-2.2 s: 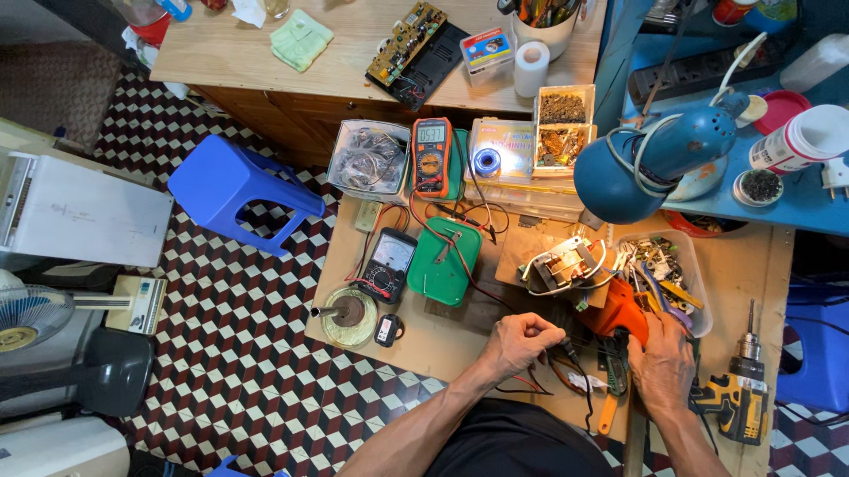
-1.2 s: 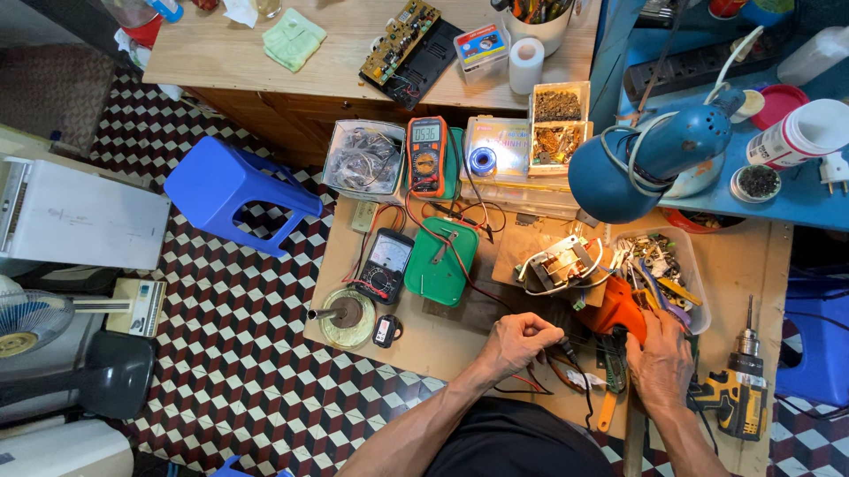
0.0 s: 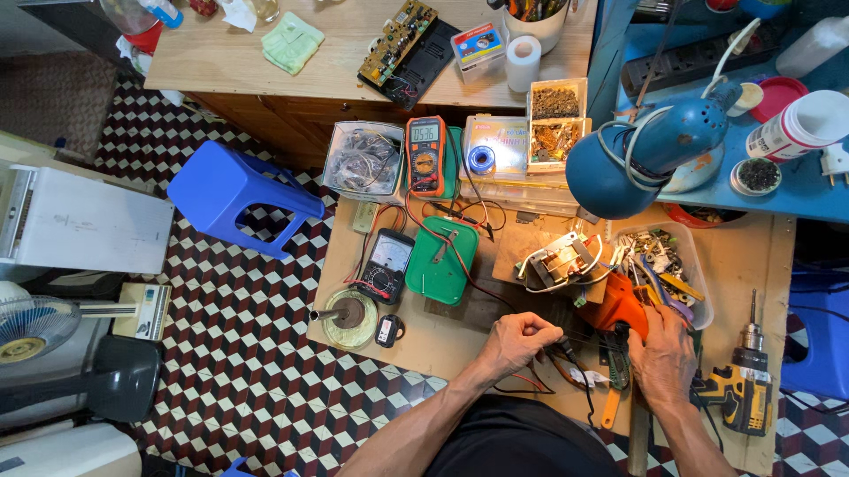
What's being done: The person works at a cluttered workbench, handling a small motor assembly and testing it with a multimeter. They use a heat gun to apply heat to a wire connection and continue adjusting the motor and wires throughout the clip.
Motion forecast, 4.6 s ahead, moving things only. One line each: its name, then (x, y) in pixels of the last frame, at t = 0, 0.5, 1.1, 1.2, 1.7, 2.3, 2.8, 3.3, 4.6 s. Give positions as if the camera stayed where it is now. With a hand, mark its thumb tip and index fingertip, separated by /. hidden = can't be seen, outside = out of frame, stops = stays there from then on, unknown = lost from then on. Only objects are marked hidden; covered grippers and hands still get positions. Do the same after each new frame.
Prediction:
orange soldering gun: (620, 307) (619, 305) (620, 305) (622, 306) (621, 309) (624, 307) (624, 306) (625, 307) (637, 327)
right hand: (631, 333)/(648, 307) (631, 332)/(648, 306) (631, 330)/(647, 304) (632, 331)/(648, 305) (633, 336)/(648, 308) (635, 333)/(651, 306) (637, 335)/(655, 307) (637, 337)/(654, 311) (642, 350)/(663, 333)

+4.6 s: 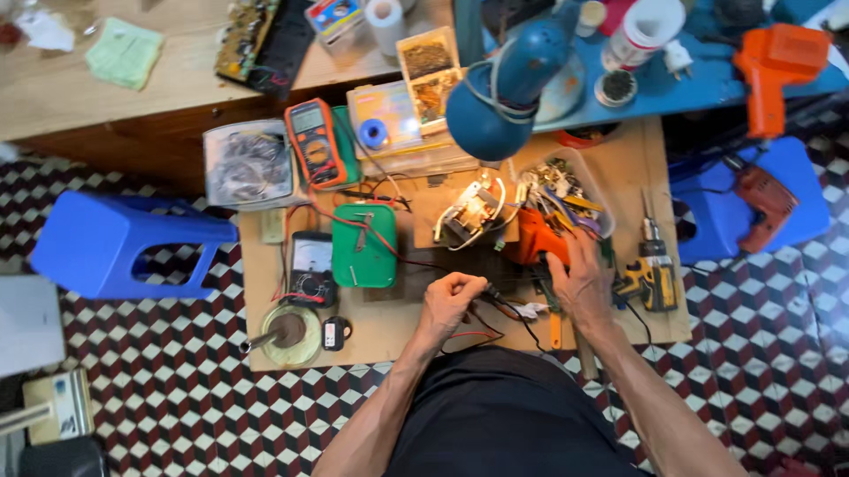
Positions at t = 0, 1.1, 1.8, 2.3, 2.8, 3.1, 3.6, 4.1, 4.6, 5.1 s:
red multimeter probe: (466, 313) (449, 291) (406, 296) (406, 311) (580, 256) (680, 203) (702, 185) (703, 187) (696, 188) (676, 182)
black multimeter probe: (479, 318) (449, 313) (493, 313) (499, 323) (595, 279) (690, 201) (709, 184) (709, 184) (701, 186) (683, 179)
black power plug with cord: hidden hidden hidden hidden (843, 11) (843, 11) (843, 11) outside outside outside
left hand: (480, 280)/(481, 286) (454, 265)/(461, 265) (395, 326)/(388, 321) (416, 310)/(412, 307) (599, 255)/(589, 268) (709, 196)/(693, 209) (736, 174)/(711, 204) (738, 176)/(725, 189) (729, 174)/(716, 192) (699, 178)/(686, 183)
right hand: (547, 259)/(559, 237) (518, 293)/(538, 273) (489, 332)/(483, 330) (500, 337)/(499, 340) (614, 287)/(606, 280) (812, 177)/(789, 179) outside outside outside outside

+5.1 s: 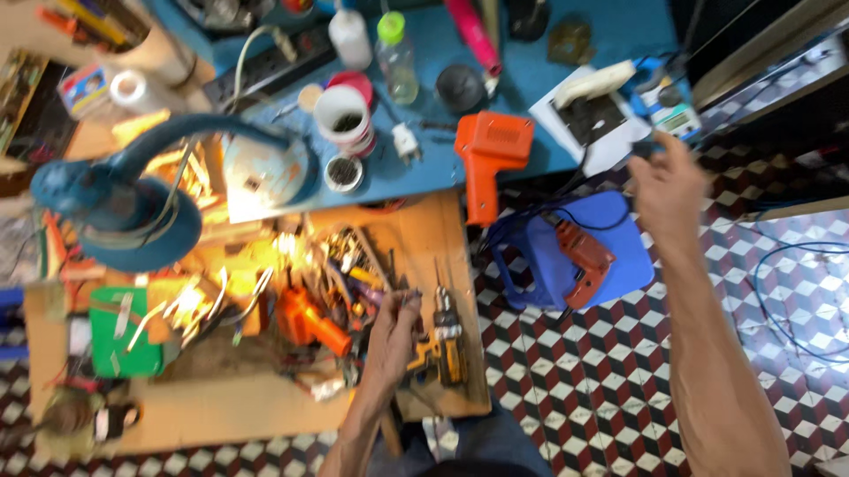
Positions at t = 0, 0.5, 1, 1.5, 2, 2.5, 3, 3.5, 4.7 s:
red multimeter probe: (399, 302) (305, 413) (160, 460) (241, 437) (252, 433) (243, 421) (216, 372) hidden (224, 421)
black multimeter probe: (409, 298) (315, 413) (166, 464) (234, 428) (260, 429) (249, 398) (245, 382) (217, 387) (234, 423)
black power plug with cord: (646, 148) (423, 350) (202, 406) (277, 363) (285, 359) (286, 359) (281, 355) (260, 360) (276, 355)
left hand: (416, 300)/(418, 299) (303, 389)/(325, 374) (153, 432)/(186, 417) (230, 397)/(255, 364) (249, 402)/(268, 361) (241, 383)/(255, 367) (213, 366)/(233, 339) (200, 379)/(212, 361) (228, 356)/(238, 358)
right hand: (631, 161)/(651, 133) (414, 394)/(402, 358) (164, 467)/(157, 441) (241, 409)/(254, 376) (248, 396)/(263, 374) (248, 386)/(258, 370) (240, 386)/(252, 371) (215, 394)/(224, 383) (221, 389)/(241, 354)

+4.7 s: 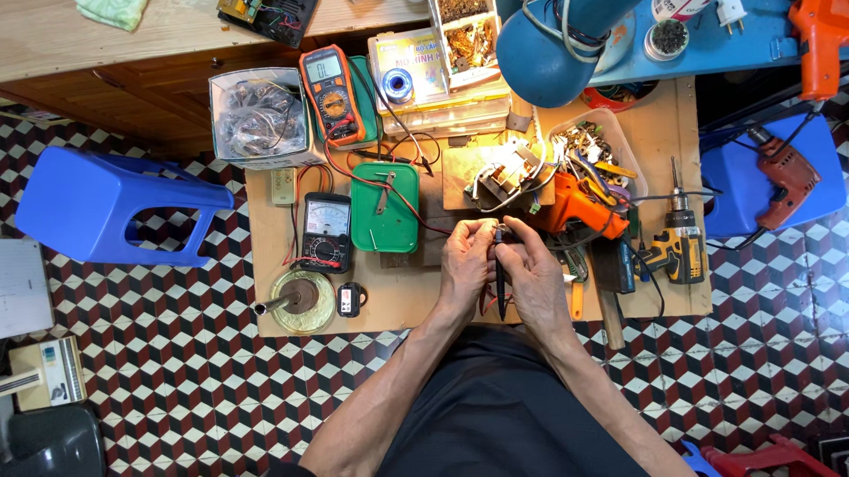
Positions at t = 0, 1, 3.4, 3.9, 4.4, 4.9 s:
black multimeter probe: (500, 288) (515, 285) (575, 275) (578, 272) stops
black power plug with cord: (504, 236) (521, 239) (573, 229) (577, 227) (578, 224) (583, 223)
left hand: (490, 223)/(491, 228) (514, 229)/(513, 229) (563, 223)/(549, 222) (566, 221)/(553, 221) (567, 218)/(553, 218) (573, 217)/(558, 217)
right hand: (501, 248)/(504, 221) (514, 254)/(521, 228) unknown

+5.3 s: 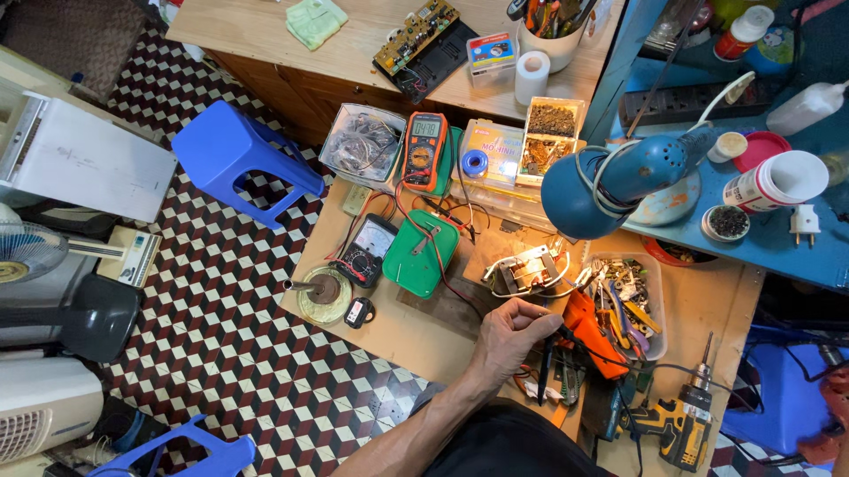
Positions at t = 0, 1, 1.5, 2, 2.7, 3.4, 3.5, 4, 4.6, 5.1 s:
red multimeter probe: hidden hidden hidden hidden (517, 356) (516, 362) (516, 363) (526, 361) (532, 362) (535, 357)
black multimeter probe: (544, 371) (544, 374) (541, 375) (532, 374) (557, 354) (564, 353) (566, 354) (569, 351) (545, 362) (549, 357)
black power plug with cord: (564, 331) (565, 334) (562, 330) (560, 333) (563, 328) (570, 337) (570, 337) (581, 339) (574, 336) (573, 332)
left hand: (555, 320)/(548, 317) (553, 325)/(548, 320) (548, 325)/(546, 323) (543, 321)/(546, 322) (543, 313)/(545, 319) (546, 324)/(559, 320) (549, 327)/(560, 321) (558, 325)/(565, 323) (553, 320)/(558, 318) (552, 319)/(561, 316)

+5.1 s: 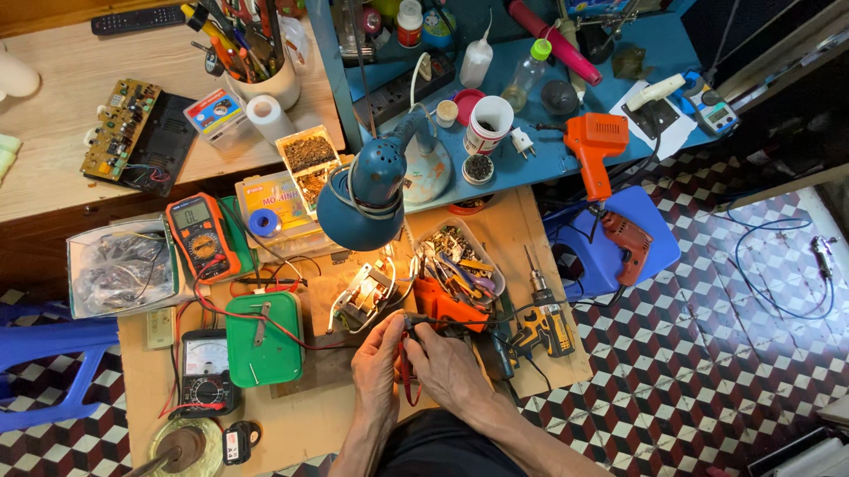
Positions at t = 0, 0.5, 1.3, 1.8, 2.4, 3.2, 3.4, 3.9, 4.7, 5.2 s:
red multimeter probe: (403, 364) (393, 383) (390, 383) (396, 389) (384, 379) (386, 379) (388, 373) (392, 383) (389, 384) (384, 359)
black multimeter probe: (414, 355) (403, 366) (431, 337) (408, 348) (409, 355) (418, 356) (436, 368) (413, 391) (403, 385) (437, 360)
black power plug with cord: (418, 321) (406, 331) (433, 327) (417, 328) (411, 339) (415, 339) (426, 321) (403, 337) (402, 332) (403, 330)
left hand: (395, 324)/(402, 313) (387, 340)/(390, 327) (383, 332)/(392, 327) (383, 345)/(394, 328) (386, 343)/(395, 331) (389, 346)/(394, 334) (385, 338)/(390, 332) stops
right hand: (414, 356)/(414, 343) (398, 361)/(409, 358) (429, 342)/(435, 321) (414, 344)/(413, 320) (412, 357)/(402, 332) (411, 353)/(406, 336) (425, 332)/(421, 319) (398, 357)/(403, 362) (393, 369)/(400, 352) (430, 348)/(418, 346)

